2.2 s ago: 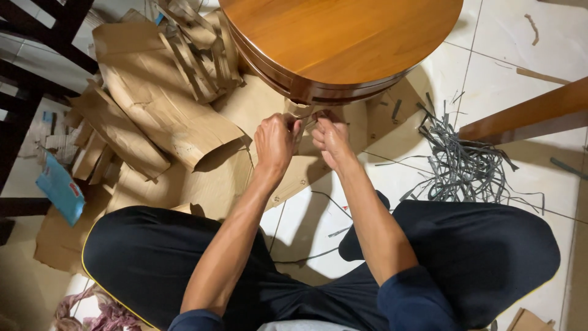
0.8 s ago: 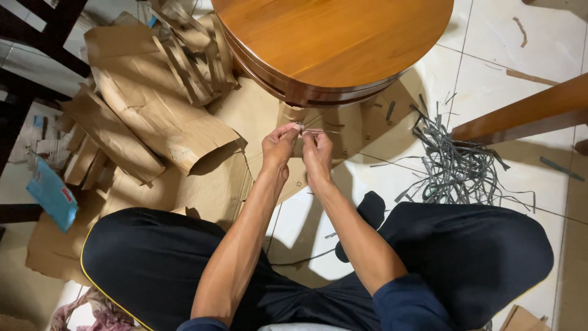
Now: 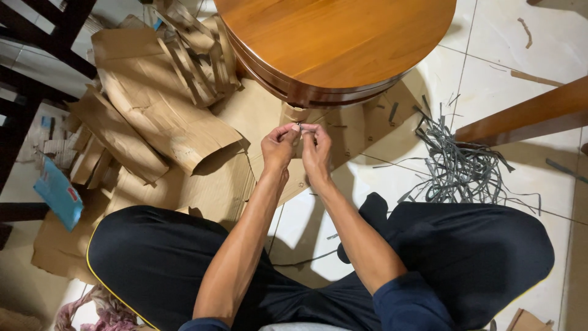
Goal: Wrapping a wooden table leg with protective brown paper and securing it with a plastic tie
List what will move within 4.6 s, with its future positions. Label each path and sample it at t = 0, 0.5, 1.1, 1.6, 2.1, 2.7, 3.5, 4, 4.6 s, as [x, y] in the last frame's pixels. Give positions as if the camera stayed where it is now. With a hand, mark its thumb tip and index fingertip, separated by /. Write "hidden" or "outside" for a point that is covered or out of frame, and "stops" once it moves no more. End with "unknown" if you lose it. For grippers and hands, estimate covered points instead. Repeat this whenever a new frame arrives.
grey plastic tie: hidden hidden hidden hidden hidden hidden [330, 170] [329, 149] [317, 133]
left hand: [297, 129]/[293, 127] [298, 131]/[291, 128] [301, 131]/[301, 126] [286, 124]/[287, 124] [280, 127]/[275, 119] [316, 189]/[315, 181] [337, 168]/[337, 166] [323, 149]/[327, 155] [294, 135]/[273, 110]
right hand: [304, 133]/[299, 128] [305, 128]/[303, 129] [305, 125]/[302, 131] [312, 123]/[307, 138] [346, 126]/[341, 124] [385, 174]/[392, 170] [366, 178]/[394, 171] [326, 174]/[330, 165] [317, 131]/[319, 131]

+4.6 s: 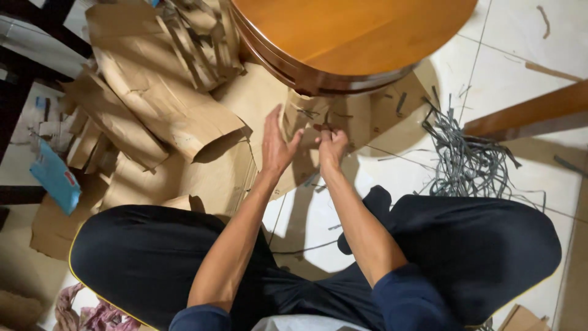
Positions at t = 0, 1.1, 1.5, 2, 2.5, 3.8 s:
grey plastic tie: [324, 129] [274, 102] [272, 101] [273, 127] [310, 134] [299, 143]
left hand: [302, 132]/[281, 105] [305, 130]/[301, 111] [287, 106]/[287, 94] [287, 118]/[287, 110] [288, 130]/[288, 127] [296, 139]/[299, 135]
right hand: [324, 127]/[327, 126] [301, 133]/[314, 127] [297, 130]/[313, 128] [318, 133]/[311, 141] [308, 143]/[299, 147] [315, 142]/[305, 148]

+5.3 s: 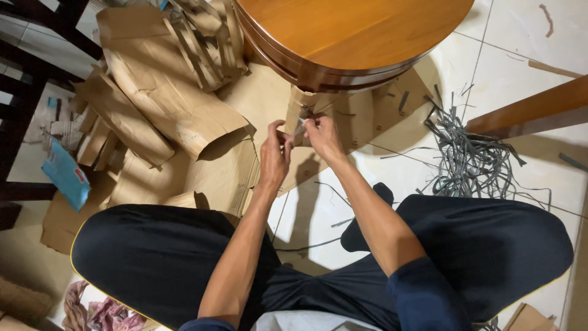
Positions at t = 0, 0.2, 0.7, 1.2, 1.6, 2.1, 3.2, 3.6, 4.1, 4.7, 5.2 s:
left hand: [289, 140]/[283, 122] [288, 138]/[290, 136] [293, 138]/[294, 141] [295, 125]/[296, 127] [299, 127]/[300, 127] [295, 127]/[290, 133] [268, 104]/[271, 106] [283, 107]/[288, 110] [296, 120]/[294, 121] [298, 126]/[297, 123] [300, 128]/[298, 124]
right hand: [309, 123]/[306, 135] [305, 126]/[305, 123] [302, 131]/[298, 126] [302, 129]/[302, 128] [303, 127]/[303, 122] [301, 130]/[296, 125] [328, 126]/[330, 126] [325, 125]/[323, 126] [306, 139]/[303, 139] [293, 142]/[292, 144] [305, 130]/[309, 126]

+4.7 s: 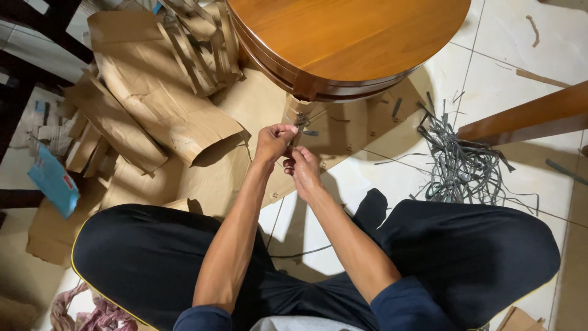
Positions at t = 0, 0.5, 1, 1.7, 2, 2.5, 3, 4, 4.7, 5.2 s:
grey plastic tie: [298, 135] [305, 132] [300, 127] [299, 125] [301, 126] [303, 124] [305, 123] [302, 119] stops
grey plastic tie: hidden hidden hidden hidden hidden hidden hidden hidden [413, 204] [371, 174]
left hand: [295, 132]/[293, 130] [297, 134]/[295, 130] [295, 133]/[295, 132] [295, 133]/[295, 134] [291, 135]/[294, 132] [296, 134]/[294, 129] [289, 126]/[288, 124] [320, 168]/[322, 164] [343, 175]/[345, 172] [358, 167]/[358, 164]
right hand: [290, 149]/[289, 150] [302, 136]/[306, 132] [298, 132]/[302, 131] [298, 138]/[295, 132] [297, 137]/[296, 131] [302, 129]/[298, 130] [307, 126]/[305, 131] [381, 176]/[385, 169] [407, 198]/[416, 201] [328, 189]/[344, 170]

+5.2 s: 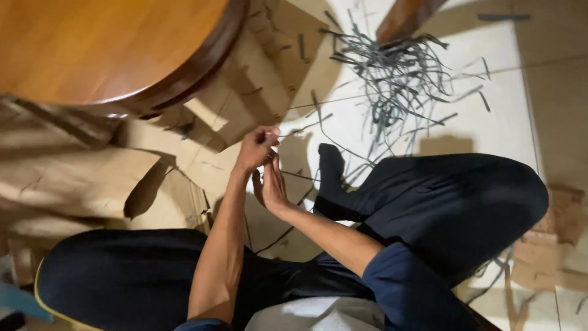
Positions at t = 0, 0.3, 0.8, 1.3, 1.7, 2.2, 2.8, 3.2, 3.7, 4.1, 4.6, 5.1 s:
grey plastic tie: [292, 134] [255, 154] [260, 140] [228, 118] [218, 126] [169, 113] [165, 145] [197, 154] [193, 154] [198, 150] [191, 148] [192, 145]
left hand: [277, 135]/[277, 131] [245, 140]/[253, 138] [240, 133]/[246, 126] [207, 148]/[185, 143] [198, 136]/[171, 118] [204, 133]/[177, 115] [159, 139]/[164, 128] [164, 153]/[171, 141] [187, 158]/[183, 150] [196, 158]/[194, 155] [192, 156]/[189, 153] [201, 157]/[198, 154]
right hand: [259, 172]/[259, 148] [260, 168]/[255, 153] [273, 135]/[269, 133] [237, 120]/[234, 120] [212, 118]/[206, 120] [206, 143]/[223, 120] [195, 141]/[202, 123] [210, 145]/[209, 145] [196, 153]/[195, 154] [196, 154]/[186, 145] [189, 147]/[182, 142] [192, 149]/[178, 142]

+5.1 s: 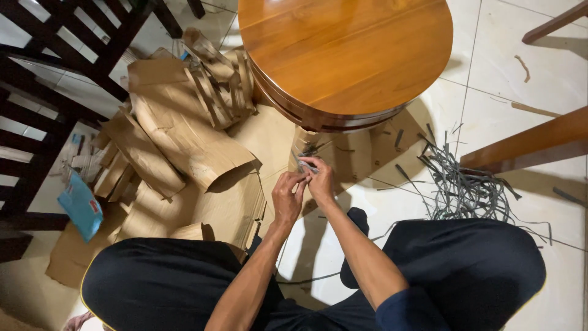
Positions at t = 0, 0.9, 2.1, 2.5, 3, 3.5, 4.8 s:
left hand: [308, 180]/[307, 177] [288, 169]/[296, 164] [297, 170]/[299, 172] [296, 165]/[296, 167] [299, 170]/[292, 162] [294, 174]/[298, 171] [299, 175]/[301, 172]
right hand: [301, 170]/[297, 159] [300, 171]/[295, 170] [304, 172]/[300, 168] [309, 172]/[306, 168] [302, 171]/[300, 170] stops

